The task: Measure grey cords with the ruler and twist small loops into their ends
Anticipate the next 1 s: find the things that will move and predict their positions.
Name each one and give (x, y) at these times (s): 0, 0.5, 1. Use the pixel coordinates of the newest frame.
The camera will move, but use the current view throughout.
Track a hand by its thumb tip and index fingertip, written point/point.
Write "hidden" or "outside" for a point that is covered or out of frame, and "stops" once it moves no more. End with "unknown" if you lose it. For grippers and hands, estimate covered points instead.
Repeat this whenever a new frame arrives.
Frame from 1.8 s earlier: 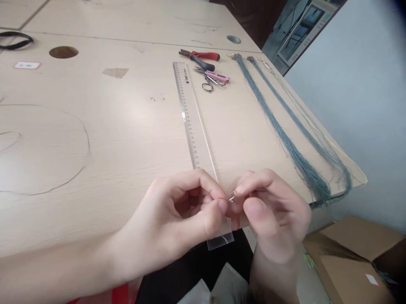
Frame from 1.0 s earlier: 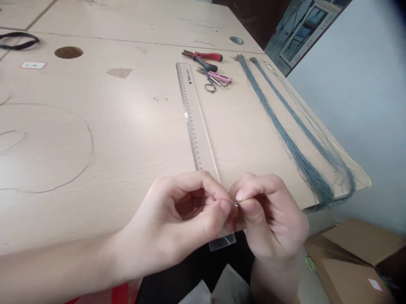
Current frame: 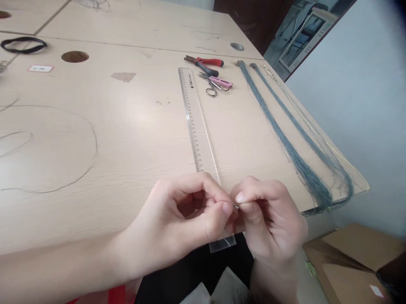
left hand: (234, 204)/(231, 221) (236, 208)/(225, 222) (232, 207)/(222, 223)

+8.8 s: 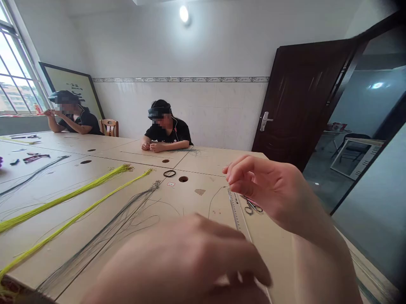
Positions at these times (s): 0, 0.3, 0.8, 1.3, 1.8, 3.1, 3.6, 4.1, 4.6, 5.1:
clear plastic ruler: (242, 230) (242, 230) (242, 230) (242, 230) (242, 230) (249, 258) (242, 290) outside hidden hidden
grey cord with metal hook: (225, 182) (231, 182) (244, 193) (240, 187) (239, 186) (172, 173) (170, 182) (187, 189) (215, 186) (233, 212)
left hand: (261, 286)/(263, 290) (224, 178)/(227, 181) (241, 186)/(243, 207) (233, 187)/(236, 203) (228, 193)/(235, 203) (151, 181)/(156, 194) (162, 188)/(167, 196) (178, 198)/(175, 224) (208, 192)/(218, 205) unknown
right hand: (230, 182)/(233, 187) (238, 184)/(241, 190) (246, 185)/(250, 194) (249, 182)/(254, 180) (242, 187)/(241, 191) (251, 295)/(248, 288) outside outside unknown

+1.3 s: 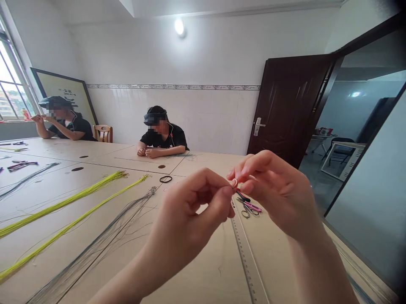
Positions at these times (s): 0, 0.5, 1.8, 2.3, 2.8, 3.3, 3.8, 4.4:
clear plastic ruler: (242, 247) (242, 247) (246, 262) (240, 296) outside hidden hidden hidden
grey cord with metal hook: (234, 188) (233, 187) (173, 176) (172, 184) (187, 190) (212, 187) (228, 209) (236, 219)
left hand: (228, 189)/(231, 203) (224, 194)/(230, 203) (154, 184)/(159, 195) (164, 189)/(169, 196) (179, 199)/(177, 221) (206, 192)/(214, 204) (228, 206)/(240, 222) (223, 213)/(238, 224)
right hand: (242, 183)/(247, 182) (236, 188)/(235, 192) (249, 300)/(246, 293) outside outside unknown

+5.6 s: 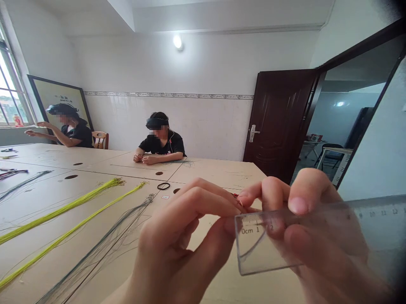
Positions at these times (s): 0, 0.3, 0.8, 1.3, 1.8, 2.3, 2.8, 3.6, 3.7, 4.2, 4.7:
clear plastic ruler: hidden (281, 156) (221, 228) (215, 233) stops
grey cord with metal hook: (244, 221) (190, 183) (192, 189) (194, 187) (234, 205) (241, 212) (243, 215) (248, 221) stops
left hand: (232, 215)/(250, 225) (187, 187)/(200, 192) (186, 188)/(197, 197) (193, 184)/(204, 196) (226, 209)/(242, 222) (235, 211)/(239, 233) (223, 218)/(235, 236) (231, 220)/(244, 238) (230, 220)/(244, 239) (225, 223)/(240, 239) (226, 224)/(241, 241)
right hand: (287, 227)/(311, 220) (245, 184)/(243, 217) (209, 222)/(219, 234) (206, 221)/(211, 228) (246, 182)/(231, 201) (251, 213)/(247, 218) (252, 215)/(246, 237) (251, 221)/(250, 225) (251, 219)/(248, 224) (252, 222)/(251, 228) (254, 225)/(251, 224)

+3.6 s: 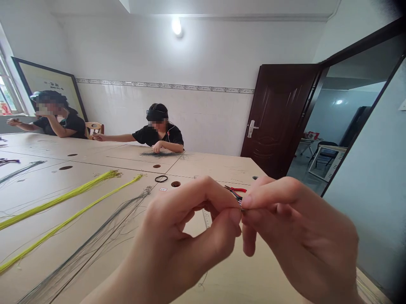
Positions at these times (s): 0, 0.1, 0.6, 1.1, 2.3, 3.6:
left hand: (226, 210)/(239, 226) (226, 210)/(238, 227) (221, 212)/(235, 227) (221, 213)/(235, 229) (220, 215)/(236, 229) (241, 203)/(238, 221)
right hand: (246, 210)/(245, 214) (246, 209)/(243, 213) (247, 211)/(246, 216) (249, 214)/(246, 213) (255, 217)/(248, 219) (255, 220)/(246, 226)

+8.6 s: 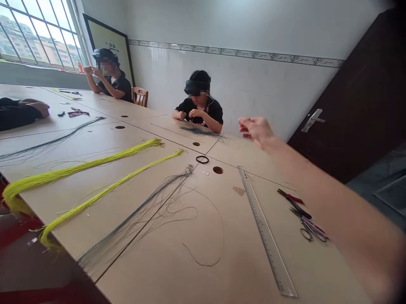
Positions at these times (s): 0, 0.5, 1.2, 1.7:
grey cord with metal hook: (241, 128) (283, 141) hidden hidden

